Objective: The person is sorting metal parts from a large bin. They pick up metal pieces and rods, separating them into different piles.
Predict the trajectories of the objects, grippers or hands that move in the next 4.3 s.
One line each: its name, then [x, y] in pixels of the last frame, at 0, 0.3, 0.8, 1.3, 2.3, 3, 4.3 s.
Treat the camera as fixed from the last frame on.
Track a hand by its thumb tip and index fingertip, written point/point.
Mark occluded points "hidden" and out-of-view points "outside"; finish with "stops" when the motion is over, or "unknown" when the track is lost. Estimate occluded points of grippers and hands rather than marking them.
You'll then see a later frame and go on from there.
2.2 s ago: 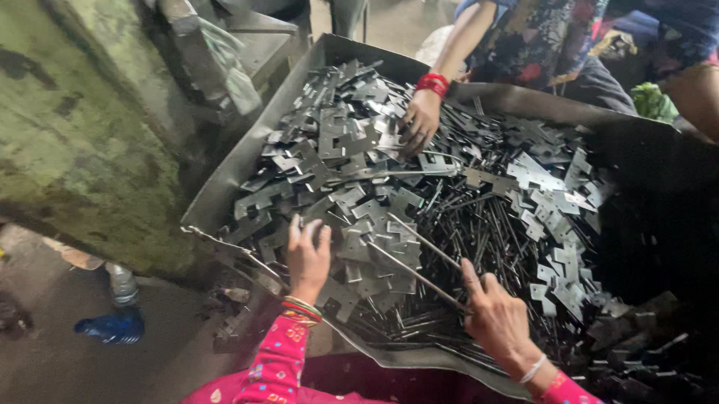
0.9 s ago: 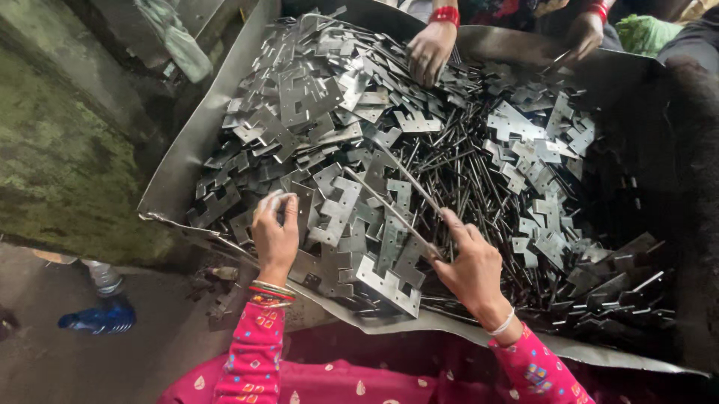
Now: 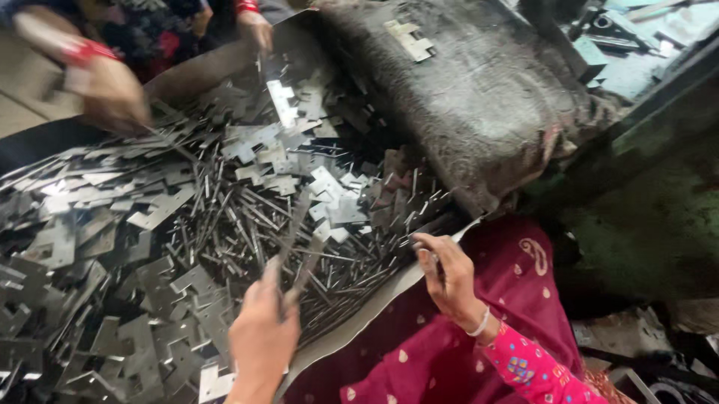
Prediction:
bent wire tongs: [295, 256] [425, 198] [294, 252] [429, 221] [63, 351] outside outside
left hand: [288, 301]/[272, 265] [371, 225]/[381, 191] [211, 307]/[207, 306] [369, 245]/[370, 240] [115, 386]/[73, 368] outside outside
right hand: [419, 251]/[416, 236] [413, 262]/[425, 233] [243, 324]/[234, 268] [383, 244]/[387, 213] [273, 317]/[271, 285] [306, 273]/[309, 248] [312, 271]/[314, 247]

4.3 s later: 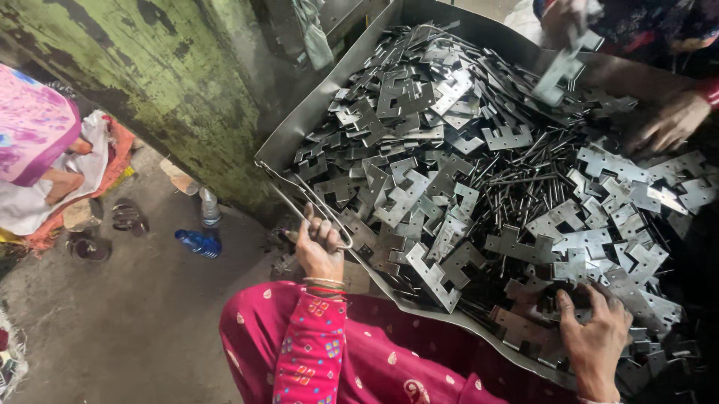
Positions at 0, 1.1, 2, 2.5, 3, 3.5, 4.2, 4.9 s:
bent wire tongs: [306, 205] [344, 221] stops
notched steel hinge leaf: [433, 277] [390, 211] [489, 226] [422, 220] [502, 283] [511, 284] outside outside
notched steel hinge leaf: hidden [597, 277] [572, 326] [554, 318] [518, 285] [524, 289] outside outside
notched steel hinge leaf: hidden hidden hidden hidden hidden hidden [498, 259] [487, 222]
left hand: [304, 216]/[310, 203] [363, 202]/[384, 205] [477, 233]/[470, 226] [436, 203]/[444, 207] [495, 250]/[529, 267] [506, 260]/[511, 257] [492, 274]/[479, 249] [476, 233]/[474, 232]
right hand: [561, 298]/[584, 289] [629, 297]/[655, 302] [582, 318]/[594, 309] [561, 320]/[577, 306] [524, 269]/[534, 253] [525, 308]/[521, 294] outside [666, 314]/[686, 308]

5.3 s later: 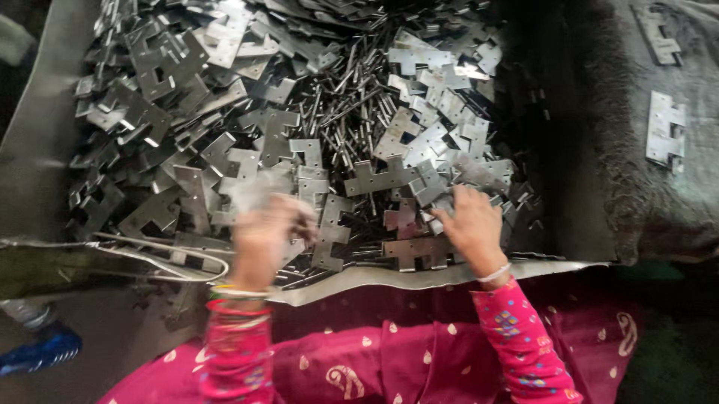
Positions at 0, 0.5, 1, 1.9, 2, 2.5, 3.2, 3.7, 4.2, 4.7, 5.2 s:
notched steel hinge leaf: [261, 196] [383, 221] [264, 209] [364, 228] [381, 221] [654, 96] [661, 127] [661, 127] hidden hidden hidden
notched steel hinge leaf: [433, 193] [430, 203] [432, 202] [375, 236] [391, 227] [659, 106] [670, 133] [670, 133] hidden hidden hidden
notched steel hinge leaf: hidden hidden hidden hidden hidden [343, 214] [264, 208] [359, 213] [280, 179] [371, 226] [384, 220]
notched steel hinge leaf: hidden hidden hidden hidden hidden hidden hidden [390, 169] [430, 176] [378, 228] [393, 224]
left hand: [288, 199]/[309, 216] [367, 223]/[373, 209] [272, 183]/[283, 186] [346, 203]/[368, 203] [335, 200]/[325, 198] [344, 231]/[319, 216] [246, 178]/[266, 183] [351, 227]/[347, 218] [309, 187]/[310, 192] [340, 193]/[378, 197] [368, 201]/[363, 198]
right hand: [435, 210]/[454, 195] [437, 215]/[453, 202] [440, 211]/[452, 204] [391, 248]/[385, 233] [403, 240]/[400, 226] [654, 126]/[672, 115] [400, 182]/[410, 158] [405, 183]/[411, 177] [439, 189]/[446, 179] [369, 205]/[376, 189] [403, 240]/[396, 229]

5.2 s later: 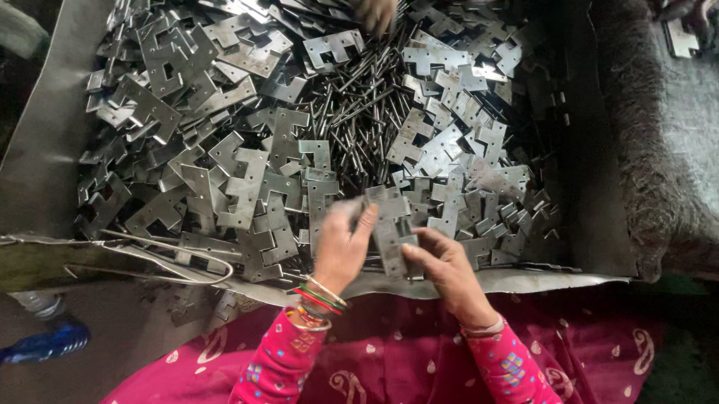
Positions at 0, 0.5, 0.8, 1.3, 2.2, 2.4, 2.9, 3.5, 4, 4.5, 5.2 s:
notched steel hinge leaf: [390, 230] [676, 107] [702, 117] [693, 124] hidden hidden hidden hidden hidden hidden hidden
notched steel hinge leaf: [399, 235] [682, 117] [714, 123] [703, 131] hidden hidden hidden hidden hidden hidden hidden
notched steel hinge leaf: hidden [282, 203] [281, 200] [179, 207] [363, 232] [305, 192] [349, 230] [417, 230] outside outside hidden
notched steel hinge leaf: hidden hidden hidden [450, 214] [457, 204] [455, 198] [359, 237] [427, 235] outside outside hidden
notched steel hinge leaf: hidden hidden hidden hidden hidden hidden hidden hidden [267, 165] [367, 239] [335, 211]
left hand: [374, 209]/[368, 203] [332, 221]/[302, 208] [331, 219]/[307, 204] [151, 181]/[187, 191] [352, 252]/[347, 240] [333, 219]/[334, 217] [311, 193]/[369, 197] [326, 209]/[296, 210] [246, 174]/[250, 179] [359, 252]/[356, 241] [320, 186]/[346, 190]
right hand: [409, 249]/[401, 237] [686, 127]/[684, 131] [717, 139]/outside [437, 228]/[464, 228] [453, 220]/[470, 216] [458, 215]/[466, 214] [365, 256]/[379, 236] [431, 246]/[430, 227] outside [480, 208]/[492, 187] [490, 205]/[494, 207]

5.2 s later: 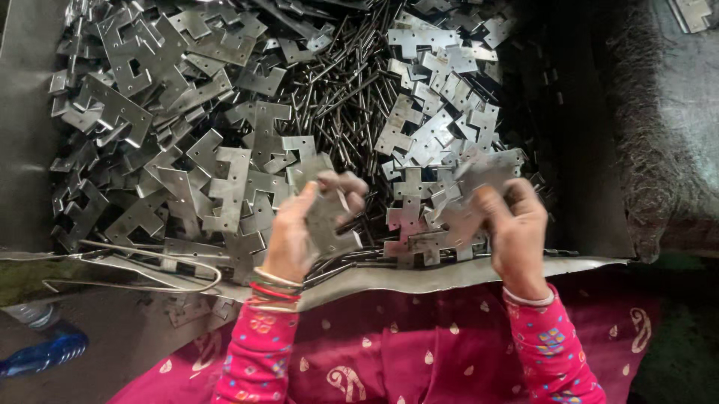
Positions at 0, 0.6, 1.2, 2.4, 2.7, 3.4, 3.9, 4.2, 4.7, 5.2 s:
notched steel hinge leaf: [322, 208] [354, 226] [361, 228] [338, 221] [434, 187] [702, 88] [702, 88] [702, 88] [702, 88] hidden
notched steel hinge leaf: [477, 191] [415, 234] [418, 215] [346, 224] [443, 193] [713, 93] [713, 93] [713, 93] hidden hidden
notched steel hinge leaf: hidden hidden hidden hidden hidden [218, 152] [226, 164] [355, 212] [325, 199] [379, 223]
notched steel hinge leaf: hidden hidden hidden hidden hidden hidden hidden [418, 224] [419, 222] [388, 227]
left hand: [306, 182]/[334, 184] [346, 247]/[337, 239] [352, 249]/[342, 242] [327, 191]/[350, 184] [259, 181]/[226, 169] [194, 172]/[201, 173] [256, 182]/[256, 164] [348, 234]/[339, 225] [335, 224]/[340, 222] [356, 190]/[396, 189]
right hand: [483, 192]/[488, 194] [425, 238]/[431, 223] [426, 227]/[434, 214] [359, 241]/[358, 222] [456, 196]/[450, 186] [637, 130]/[666, 111] [406, 219]/[413, 196] [416, 211]/[430, 185] [421, 226]/[422, 206] [382, 197]/[388, 178]

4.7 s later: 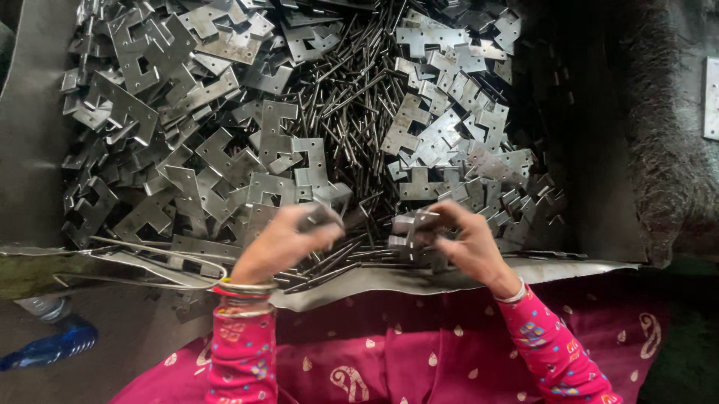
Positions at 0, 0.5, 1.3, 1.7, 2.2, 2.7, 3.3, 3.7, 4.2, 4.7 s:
notched steel hinge leaf: [324, 211] [378, 237] [391, 228] [628, 108] [714, 101] [714, 101] [714, 101] hidden hidden hidden
notched steel hinge leaf: [420, 233] [387, 242] [400, 233] [638, 115] outside outside outside hidden hidden hidden
notched steel hinge leaf: hidden hidden [208, 196] [205, 200] [246, 195] [359, 232] [351, 236] [315, 207] [355, 225] [317, 199]
notched steel hinge leaf: hidden hidden hidden hidden hidden [435, 218] [466, 206] [460, 221] [413, 193] [446, 202]
thin steel hinge pin: hidden hidden hidden hidden hidden hidden hidden hidden [397, 269] [329, 238]
left hand: [334, 232]/[339, 230] [356, 199]/[397, 197] [266, 231]/[229, 219] [226, 204]/[202, 201] [209, 169]/[235, 172] [346, 249]/[339, 239] [333, 252]/[329, 247] [320, 194]/[346, 210] [370, 211]/[375, 205] [333, 195]/[340, 184]
right hand: [421, 234]/[423, 214] [383, 206]/[389, 186] [411, 239]/[406, 224] [633, 136]/[643, 130] [599, 131]/[606, 130] [430, 254]/[424, 232] [489, 215]/[487, 205] [498, 219]/[485, 219] [430, 224]/[440, 200] [460, 231]/[470, 209]

